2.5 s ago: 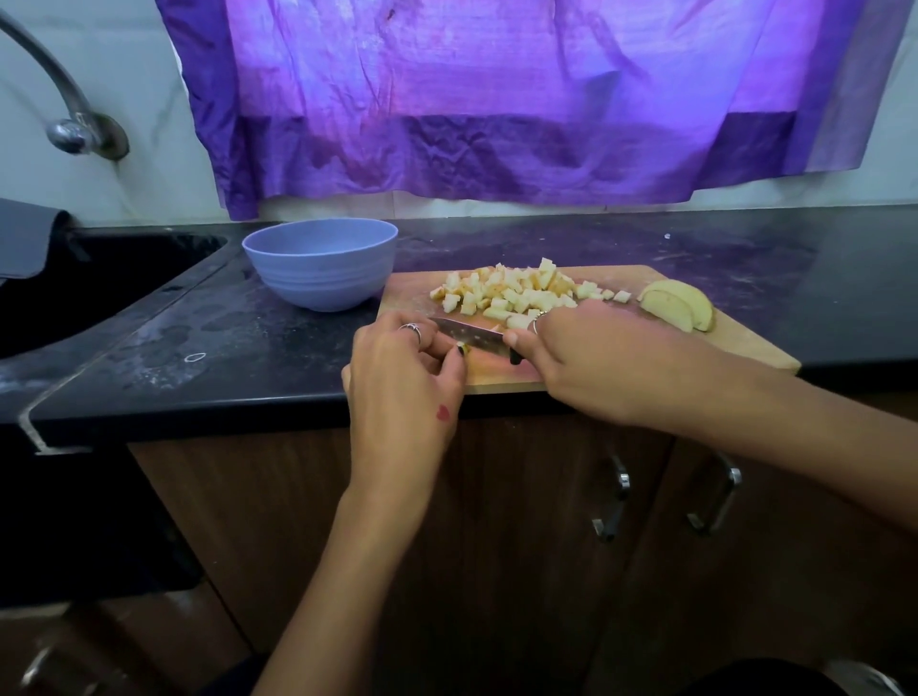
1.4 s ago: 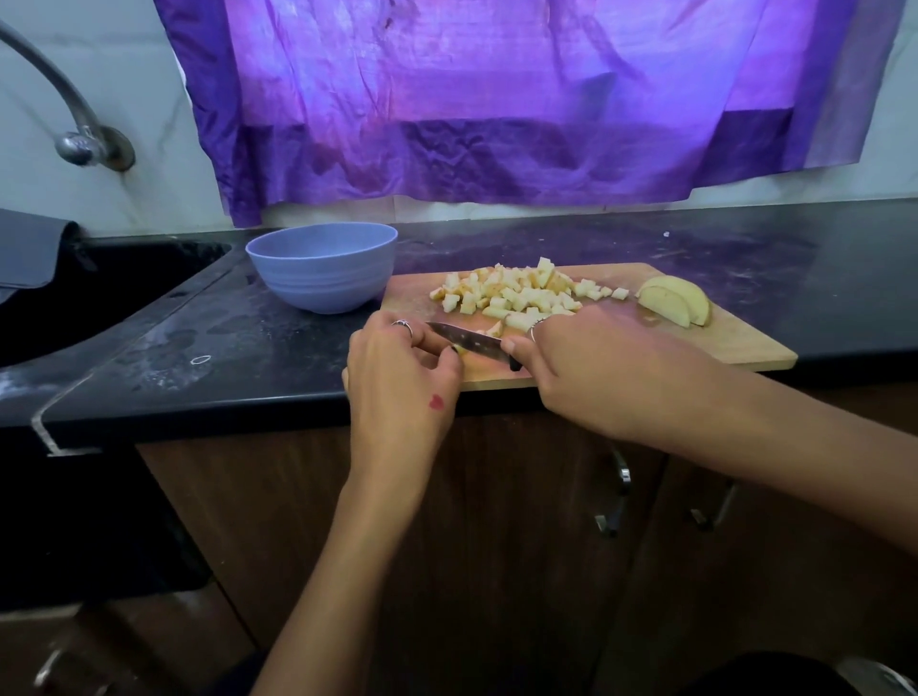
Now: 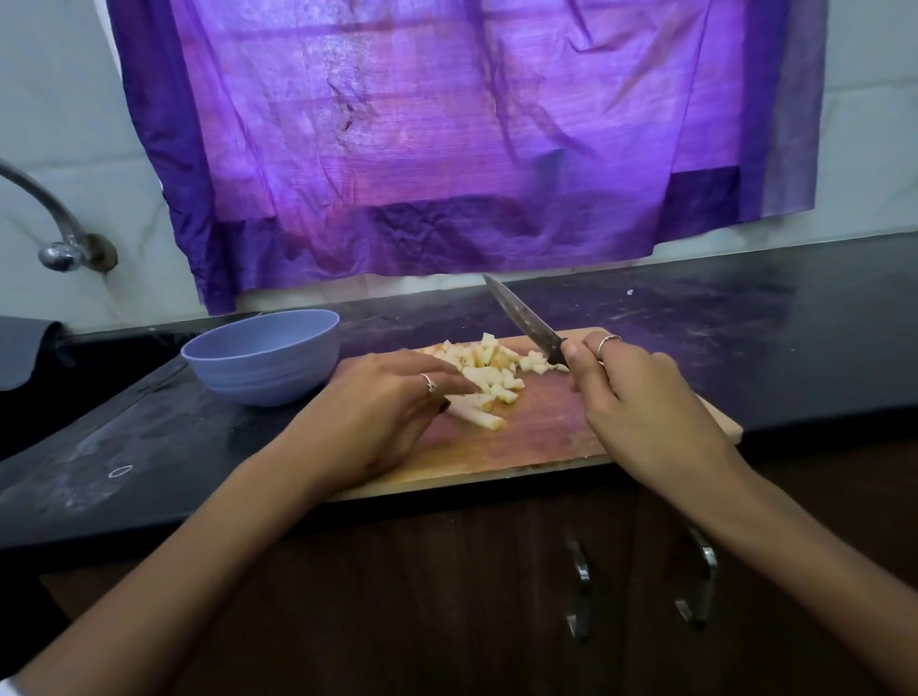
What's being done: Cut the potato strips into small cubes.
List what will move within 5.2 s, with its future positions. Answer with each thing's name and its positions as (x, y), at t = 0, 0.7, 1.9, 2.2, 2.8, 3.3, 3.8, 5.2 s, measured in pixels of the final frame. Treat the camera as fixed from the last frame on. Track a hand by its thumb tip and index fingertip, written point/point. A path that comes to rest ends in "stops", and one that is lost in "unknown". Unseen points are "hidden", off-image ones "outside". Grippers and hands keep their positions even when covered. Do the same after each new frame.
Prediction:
small knife with black handle: (545, 339) (522, 364) (484, 431) (482, 426) (472, 408) (462, 432) (464, 437) (457, 447)
pale potato strip: (473, 415) (453, 425) (439, 440) (437, 440) (439, 438) (432, 443) (429, 446) (421, 452)
left hand: (452, 401)/(474, 396) (439, 434)/(431, 425) (423, 454)/(430, 440) (423, 452)/(427, 438) (421, 451)/(427, 443) (423, 455)/(429, 444) (421, 450)/(429, 437) (413, 451)/(412, 447)
right hand: (566, 337)/(562, 374) (541, 358)/(565, 405) (508, 425)/(443, 403) (505, 414)/(455, 395) (486, 409)/(436, 375) (491, 424)/(427, 396) (484, 429)/(430, 404) (471, 438)/(426, 416)

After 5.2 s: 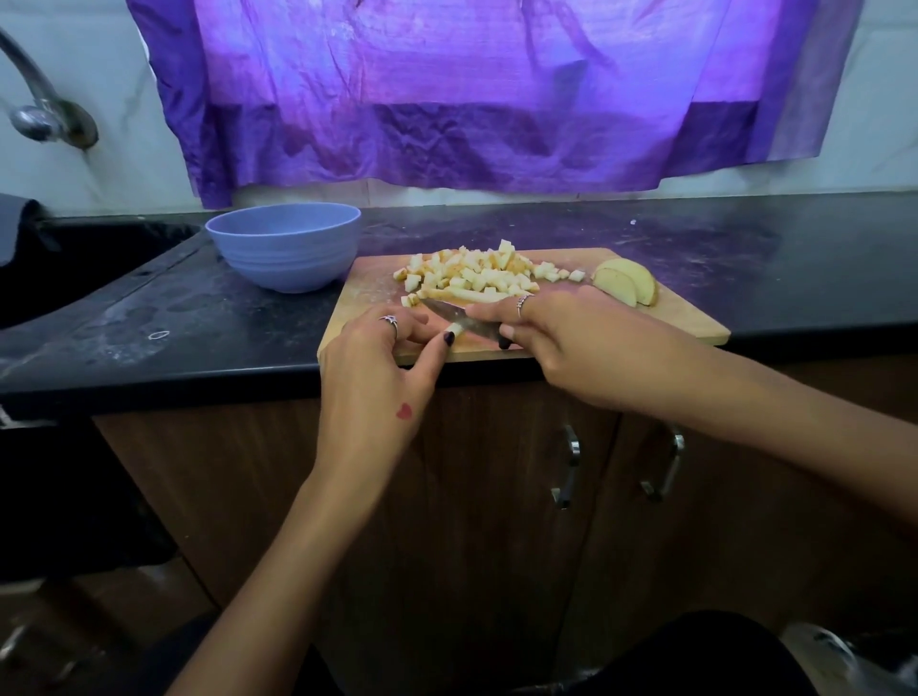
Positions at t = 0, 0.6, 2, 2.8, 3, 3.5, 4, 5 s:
small knife with black handle: (485, 329) (489, 334) (546, 266) (640, 268) (634, 266) (656, 288) (666, 293) (477, 297)
pale potato strip: (465, 296) (465, 296) (465, 296) (465, 296) hidden hidden hidden (384, 208)
left hand: (447, 328)/(445, 326) (446, 329)/(446, 328) (440, 309)/(433, 315) (463, 262)/(457, 242) (516, 289)/(519, 279) (511, 284)/(497, 283) (497, 286)/(507, 290) (390, 206)/(385, 189)
right hand: (499, 320)/(457, 301) (504, 322)/(457, 303) (558, 273)/(530, 229) (663, 274)/(630, 250) (656, 272)/(624, 255) (681, 294)/(650, 264) (691, 299)/(654, 278) (483, 284)/(485, 273)

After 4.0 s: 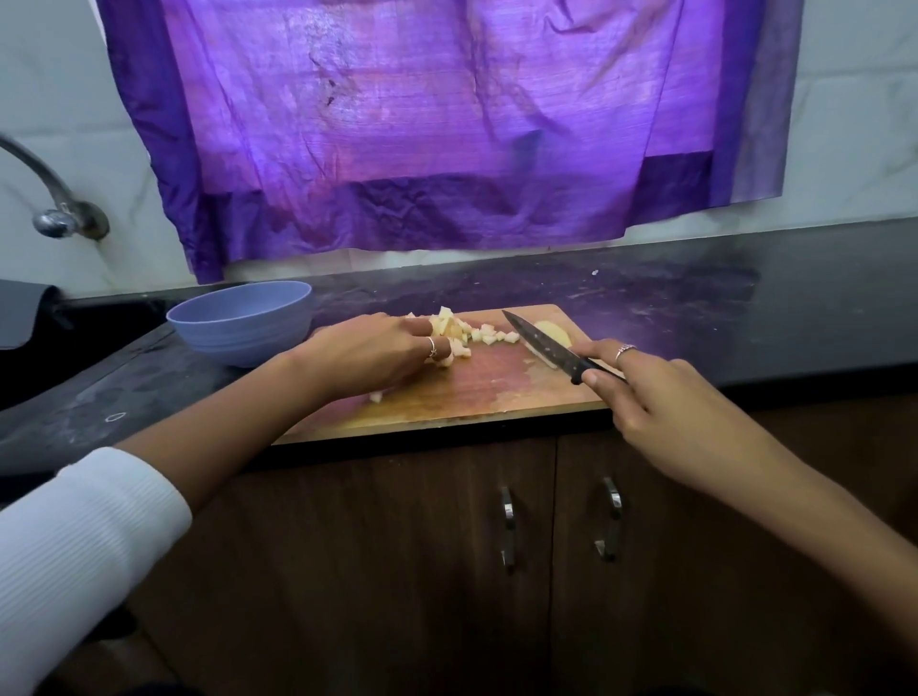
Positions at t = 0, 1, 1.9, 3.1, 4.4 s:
small knife with black handle: (565, 359) (394, 370) (436, 340) (395, 399) (372, 390)
pale potato strip: hidden (311, 295) (359, 389) (346, 394) (346, 394)
left hand: (427, 354)/(441, 355) (314, 292)/(310, 277) (338, 383)/(333, 363) (323, 392)/(321, 391) (326, 389)/(325, 391)
right hand: (585, 365)/(556, 344) (393, 360)/(406, 346) (450, 351)/(458, 355) (398, 402)/(386, 377) (372, 393)/(363, 369)

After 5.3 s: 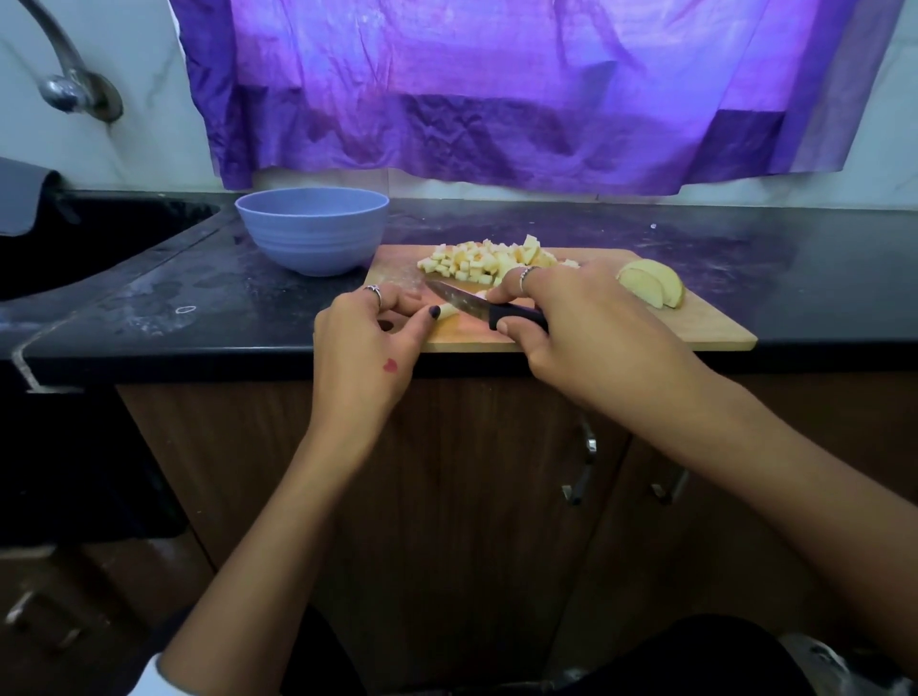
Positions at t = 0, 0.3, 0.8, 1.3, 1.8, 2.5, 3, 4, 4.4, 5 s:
small knife with black handle: (488, 311) (485, 315) (478, 317) (475, 308) (461, 313) (466, 313) (458, 322) (506, 278) (597, 256) (707, 209)
half-round potato slice: (640, 287) (640, 287) (640, 287) (640, 287) (640, 287) (640, 287) (640, 287) hidden hidden (665, 280)
left hand: (434, 301)/(430, 305) (435, 301)/(432, 305) (428, 303)/(427, 297) (428, 303)/(427, 303) (428, 309)/(435, 310) (428, 306)/(428, 309) (429, 304)/(432, 311) (410, 243)/(403, 237) (427, 241)/(411, 217) (674, 307)/(634, 306)
right hand: (493, 308)/(477, 283) (492, 314)/(481, 293) (484, 316)/(468, 285) (483, 312)/(465, 274) (465, 327)/(445, 289) (473, 311)/(463, 281) (459, 323)/(450, 299) (522, 271)/(520, 257) (625, 263)/(626, 266) (728, 212)/(708, 256)

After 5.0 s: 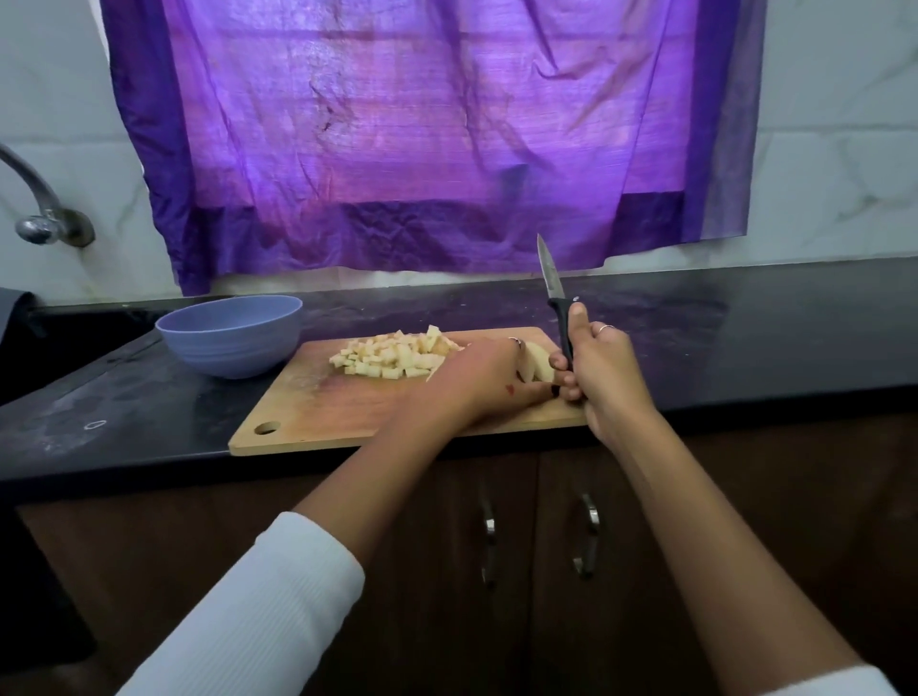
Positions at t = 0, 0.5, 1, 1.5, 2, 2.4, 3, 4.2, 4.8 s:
small knife with black handle: (558, 299) (553, 299) (546, 305) (470, 352) (449, 401) (427, 407) (411, 405) (424, 418) (419, 415)
half-round potato slice: (525, 364) (472, 391) (403, 427) (390, 437) (379, 420) (379, 408) stops
left hand: (549, 384)/(520, 385) (505, 358)/(513, 343) (393, 403)/(424, 412) (394, 414)/(370, 397) (411, 410)/(383, 383) (409, 406)/(383, 388) (401, 405)/(385, 383) (398, 404)/(379, 381) (395, 406)/(386, 386)
right hand: (576, 300)/(566, 338) (571, 302)/(561, 339) (552, 310)/(558, 334) (475, 361)/(479, 356) (453, 392)/(434, 348) (428, 407)/(425, 404) (409, 415)/(403, 394) (433, 416)/(436, 427) (412, 410)/(404, 396)

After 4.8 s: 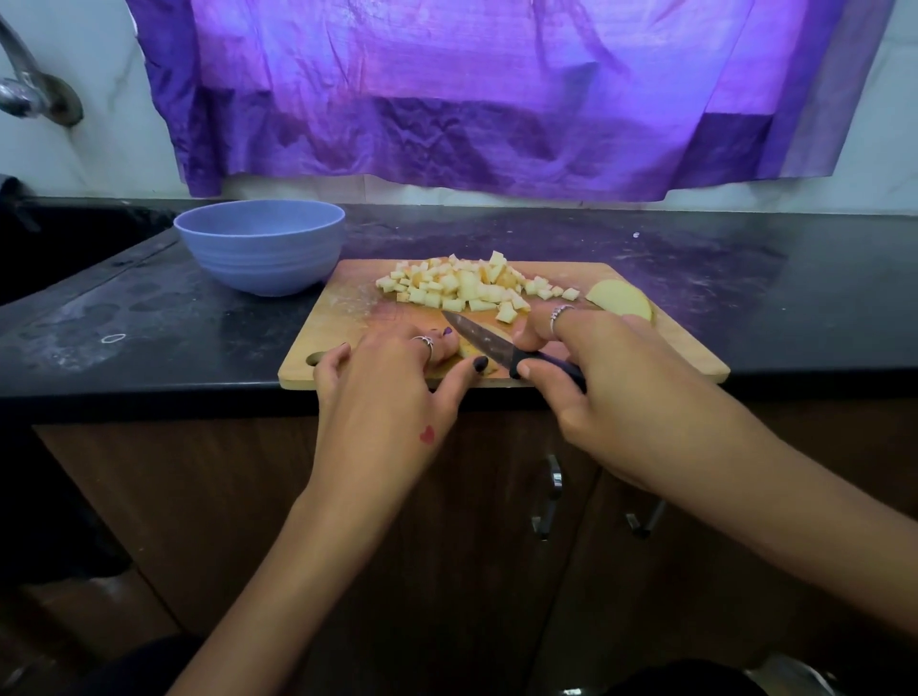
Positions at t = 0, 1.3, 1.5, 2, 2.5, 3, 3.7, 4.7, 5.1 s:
small knife with black handle: (515, 359) (495, 345) (525, 357) (483, 328) (482, 327) (484, 327) (494, 331) (571, 350) (605, 315)
half-round potato slice: (475, 353) (496, 361) (498, 358) (466, 342) (468, 339) (462, 335) (471, 339) (464, 334) (449, 316)
left hand: (474, 344)/(456, 320) (468, 341)/(462, 358) (473, 337)/(460, 361) (464, 346)/(462, 325) (468, 347)/(455, 344) (460, 343)/(446, 330) (465, 343)/(453, 332) (452, 326)/(477, 312) (451, 316)/(456, 292)
right hand: (508, 352)/(494, 334) (516, 356)/(486, 325) (533, 358)/(508, 328) (489, 330)/(475, 312) (485, 326)/(471, 310) (482, 328)/(469, 301) (501, 332)/(488, 314) (581, 342)/(556, 317) (622, 335)/(598, 306)

